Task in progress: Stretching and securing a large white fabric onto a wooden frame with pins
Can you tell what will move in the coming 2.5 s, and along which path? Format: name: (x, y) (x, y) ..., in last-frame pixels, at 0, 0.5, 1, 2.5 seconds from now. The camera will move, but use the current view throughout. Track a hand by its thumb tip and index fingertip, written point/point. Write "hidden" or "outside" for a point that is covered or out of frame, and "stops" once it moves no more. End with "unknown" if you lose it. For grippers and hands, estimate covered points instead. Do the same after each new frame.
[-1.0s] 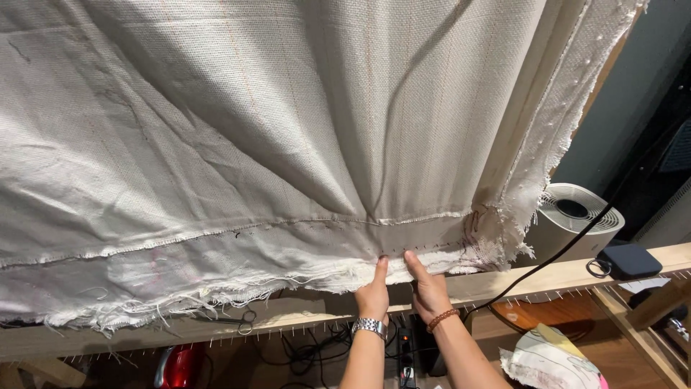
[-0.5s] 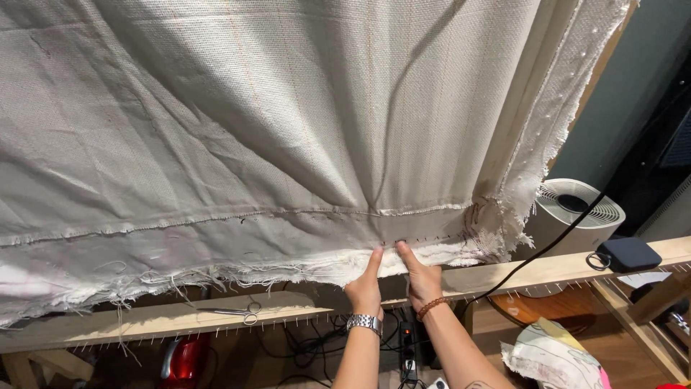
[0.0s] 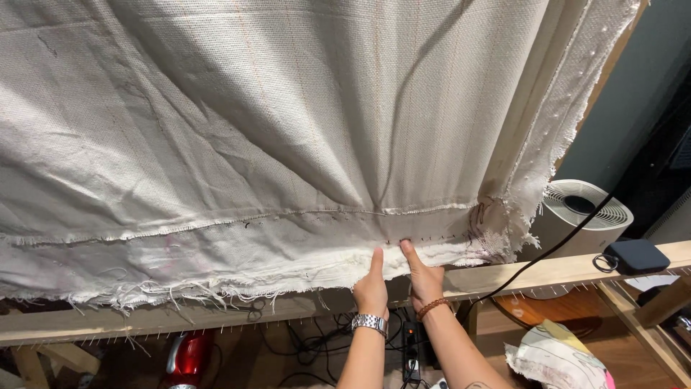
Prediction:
left hand: (387, 250)/(381, 278) (379, 254)/(379, 293) (374, 252)/(378, 280) (363, 256)/(357, 257)
right hand: (402, 251)/(421, 258) (402, 242)/(429, 263) (400, 241)/(412, 258) (362, 252)/(358, 259)

